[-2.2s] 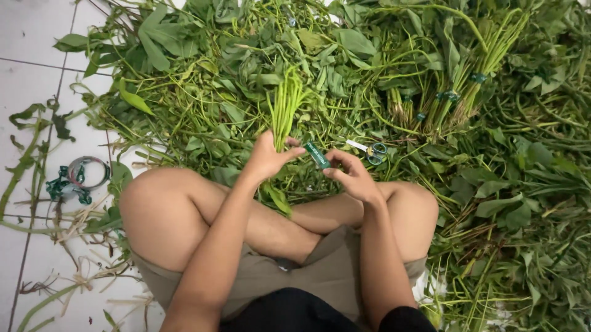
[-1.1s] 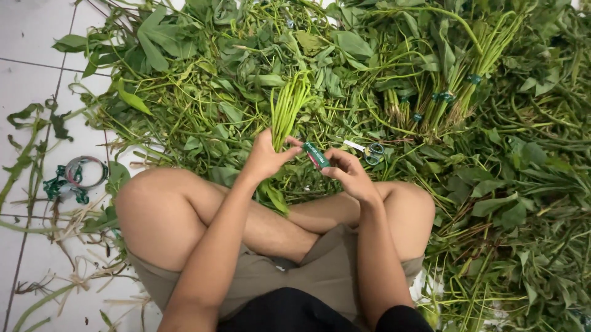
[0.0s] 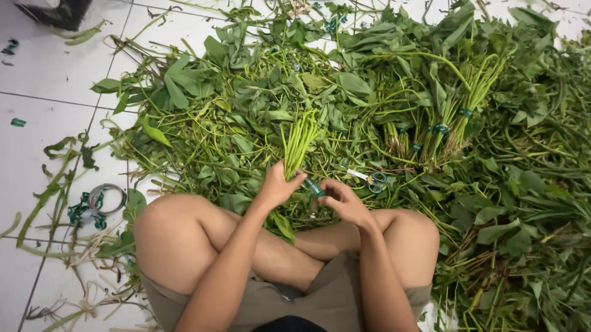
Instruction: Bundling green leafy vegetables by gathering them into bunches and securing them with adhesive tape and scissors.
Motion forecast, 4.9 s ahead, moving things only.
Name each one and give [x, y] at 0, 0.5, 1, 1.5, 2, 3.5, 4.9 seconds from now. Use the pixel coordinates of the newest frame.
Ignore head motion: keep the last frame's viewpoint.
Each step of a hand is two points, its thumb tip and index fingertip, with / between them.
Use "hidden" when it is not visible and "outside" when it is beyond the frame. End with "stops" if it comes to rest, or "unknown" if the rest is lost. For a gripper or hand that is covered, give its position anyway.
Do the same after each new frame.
bunch of green vegetable stems: [292, 165] [301, 166] [299, 163] [290, 157] [298, 167] [301, 168] [311, 167]
left hand: [304, 177]/[297, 174] [311, 179]/[304, 168] [309, 179]/[303, 169] [291, 169]/[281, 159] [286, 186]/[283, 169] [299, 175]/[291, 171] [315, 173]/[303, 166]
right hand: [316, 203]/[316, 199] [309, 186]/[312, 168] [310, 181]/[312, 180] [314, 181]/[317, 180] [295, 181]/[297, 181] [306, 180]/[303, 173] [306, 171]/[307, 168]

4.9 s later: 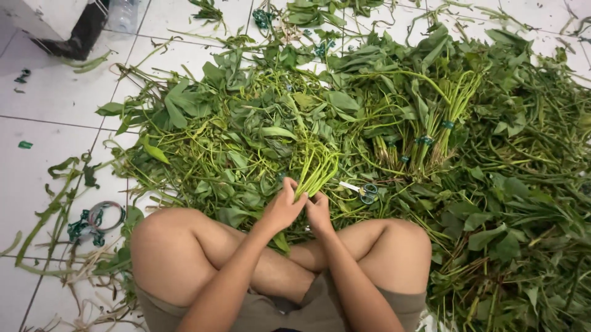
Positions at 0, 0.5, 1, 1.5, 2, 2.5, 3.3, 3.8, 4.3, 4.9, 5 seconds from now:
bunch of green vegetable stems: [304, 188] [299, 190] [307, 192] [304, 191] [294, 193] [291, 184] [296, 191] stops
roll of green printed tape: hidden [282, 183] [295, 187] [295, 185] [319, 190] [301, 201] hidden hidden [295, 204] [302, 212] [302, 214]
left hand: [307, 194]/[296, 188] [301, 199]/[294, 220] [310, 212]/[297, 211] [298, 212]/[295, 216] [292, 195]/[291, 202] [293, 186]/[287, 188] [288, 188]/[287, 197] [294, 203]/[290, 196] [290, 195]/[291, 193] [301, 207]/[292, 192] [301, 207]/[292, 193]
right hand: [300, 194]/[301, 191] [296, 197]/[308, 180] [298, 184]/[309, 170] [292, 192]/[299, 181] [327, 192]/[331, 179] [304, 203]/[297, 193] [295, 199]/[298, 196] [295, 200]/[298, 199] [297, 201]/[296, 199] [355, 200]/[363, 194] [357, 200]/[361, 199]

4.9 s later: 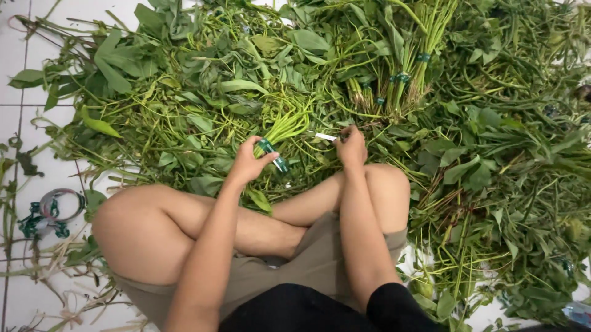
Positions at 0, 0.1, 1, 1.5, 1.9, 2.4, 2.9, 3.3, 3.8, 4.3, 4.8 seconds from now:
bunch of green vegetable stems: [272, 139] [271, 140] [272, 140] [273, 143] [273, 143] [273, 143] [275, 143] [274, 142] [273, 140] [270, 134] [249, 126]
roll of green printed tape: [280, 163] [280, 164] [279, 165] [282, 167] [281, 168] [281, 168] [280, 168] [281, 168] [283, 167] [279, 159] [296, 167]
small scissors: [336, 139] [336, 139] [321, 112] [323, 116] [349, 112] [320, 145] [300, 144] [300, 143] [337, 141] [331, 145] [331, 145]
left hand: [278, 157]/[266, 143] [278, 158]/[266, 144] [278, 159]/[265, 142] [280, 162]/[266, 143] [280, 164]/[266, 141] [281, 164]/[267, 141] [282, 165]/[269, 141] [283, 165]/[269, 142] [283, 162]/[267, 140] [280, 156]/[260, 135] [253, 129]/[250, 137]
right hand: [333, 143]/[342, 135] [335, 142]/[340, 140] [333, 116]/[335, 105] [337, 109]/[334, 103] [360, 121]/[369, 107] [329, 151]/[336, 144] [312, 150]/[318, 142] [312, 151]/[316, 140] [350, 140]/[351, 136] [275, 172]/[287, 162] [287, 185]/[301, 175]

